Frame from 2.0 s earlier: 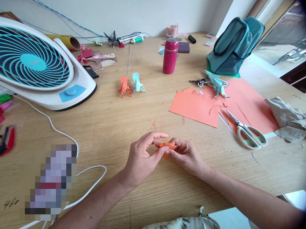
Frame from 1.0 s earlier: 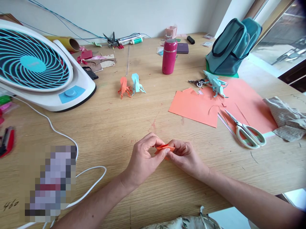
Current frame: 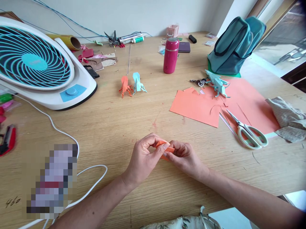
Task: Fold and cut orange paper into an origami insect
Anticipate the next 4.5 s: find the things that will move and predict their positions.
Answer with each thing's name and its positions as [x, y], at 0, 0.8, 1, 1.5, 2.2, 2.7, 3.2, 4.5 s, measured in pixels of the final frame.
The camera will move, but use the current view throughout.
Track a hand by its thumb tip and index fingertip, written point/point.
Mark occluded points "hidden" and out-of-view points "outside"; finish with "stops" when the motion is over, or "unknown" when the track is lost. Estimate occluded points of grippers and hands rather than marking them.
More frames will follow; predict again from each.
small folded orange origami paper: [165, 148] [167, 146] [167, 146] [167, 146] [168, 141] [171, 146] [168, 148] [171, 150]
left hand: [168, 144]/[169, 151] [164, 141]/[162, 149] [160, 138]/[159, 150] [167, 143]/[164, 149] [163, 141]/[161, 138] [163, 150]/[166, 146] [164, 149]/[164, 148] [165, 149]/[166, 151]
right hand: [162, 156]/[169, 159] [166, 150]/[172, 153] [165, 152]/[171, 155] [165, 152]/[171, 155] [172, 142]/[168, 139] [178, 144]/[175, 139] [173, 149]/[169, 149] [177, 148]/[173, 151]

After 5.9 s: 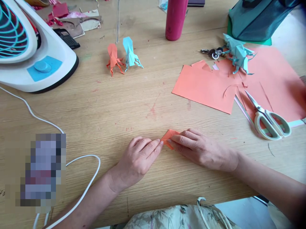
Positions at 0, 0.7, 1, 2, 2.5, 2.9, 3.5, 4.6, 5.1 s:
small folded orange origami paper: [169, 137] [169, 137] [168, 138] [165, 137] [164, 137] stops
left hand: [155, 152]/[164, 144] [154, 153]/[164, 145] [154, 150]/[161, 146] [159, 141]/[160, 145] [157, 141]/[160, 144] [157, 141]/[157, 145] [156, 141]/[157, 145] [154, 152]/[163, 144] [155, 152]/[162, 143]
right hand: [181, 149]/[172, 148] [180, 154]/[169, 148] [178, 148]/[169, 143] [168, 141]/[168, 144] [167, 140]/[168, 142] [167, 140]/[169, 143] [167, 140]/[169, 143] stops

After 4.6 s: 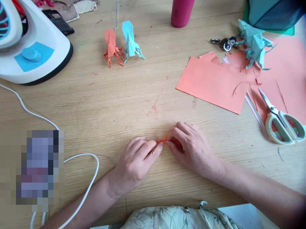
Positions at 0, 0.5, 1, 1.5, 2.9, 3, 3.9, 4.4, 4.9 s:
small folded orange origami paper: [164, 139] [165, 140] [166, 138] [165, 139] [169, 141] [169, 141] [168, 139] [170, 139] [174, 140]
left hand: [155, 153]/[164, 145] [155, 153]/[164, 143] [154, 152]/[163, 143] [153, 153]/[162, 145] [161, 141]/[164, 142] [161, 140]/[163, 142] [158, 137]/[164, 138] [158, 151]/[164, 136] [163, 147]/[166, 136]
right hand: [170, 140]/[172, 144] [171, 139]/[172, 143] [170, 140]/[172, 142] [170, 139]/[172, 141] [174, 140]/[172, 143] [173, 141]/[172, 142] [173, 142]/[168, 143] [175, 151]/[168, 140] [176, 142]/[176, 136]

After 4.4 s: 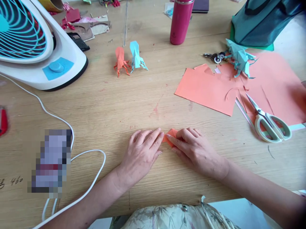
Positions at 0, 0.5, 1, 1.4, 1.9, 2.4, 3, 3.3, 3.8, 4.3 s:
small folded orange origami paper: [169, 137] [173, 137] [180, 138] [179, 135] [182, 133] [178, 133] [172, 140] [170, 145] stops
left hand: [159, 148]/[164, 135] [163, 144]/[166, 134] [169, 137]/[167, 121] [175, 134]/[174, 138] [181, 132]/[179, 134] [178, 135]/[179, 138] [170, 142]/[176, 133] [168, 146]/[172, 143] [170, 148]/[173, 147] [168, 148]/[172, 147]
right hand: [174, 147]/[168, 138] [175, 140]/[175, 134] [177, 139]/[179, 136] [182, 138]/[186, 139] [187, 128]/[186, 133] [185, 132]/[184, 133] [177, 140]/[179, 141] [179, 145]/[174, 144] [177, 144]/[175, 145] [178, 144]/[176, 147]

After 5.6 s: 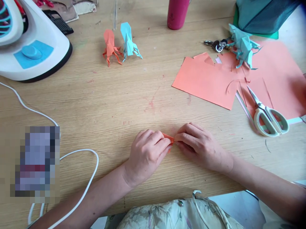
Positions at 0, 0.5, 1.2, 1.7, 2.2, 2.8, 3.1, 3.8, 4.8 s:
left hand: [169, 144]/[171, 144] [169, 141]/[168, 144] [168, 140]/[167, 143] [167, 139]/[167, 143] [167, 139]/[166, 142] [167, 140]/[167, 142] [166, 140]/[167, 142] [165, 141]/[168, 142] [168, 143]/[170, 136]
right hand: [179, 141]/[176, 145] [177, 139]/[176, 142] [185, 140]/[175, 142] [185, 146]/[171, 142] [184, 147]/[172, 142] [182, 148]/[175, 144] [183, 147]/[176, 143] [185, 147]/[178, 143] [192, 142]/[179, 135]

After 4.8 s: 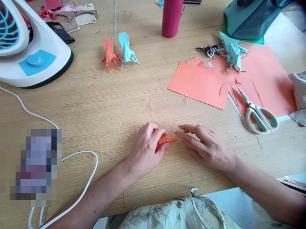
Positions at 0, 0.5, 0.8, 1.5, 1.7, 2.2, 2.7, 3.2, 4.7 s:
small folded orange origami paper: [165, 141] [160, 139] [156, 135] [155, 131] [155, 127] [157, 133] [159, 133] [160, 137] [157, 138]
left hand: [165, 143]/[167, 136] [163, 140]/[163, 136] [159, 135]/[154, 135] [150, 127]/[151, 125] [150, 129]/[151, 125] [149, 137]/[153, 138] [149, 134]/[152, 134] [154, 139]/[157, 142] [152, 131]/[151, 123]
right hand: [187, 141]/[175, 135] [184, 137]/[176, 129] [157, 149]/[161, 143] [161, 134]/[158, 134] [163, 137]/[155, 132] [160, 138]/[158, 118] [161, 135]/[151, 137] [165, 137]/[152, 131] [157, 140]/[160, 148]

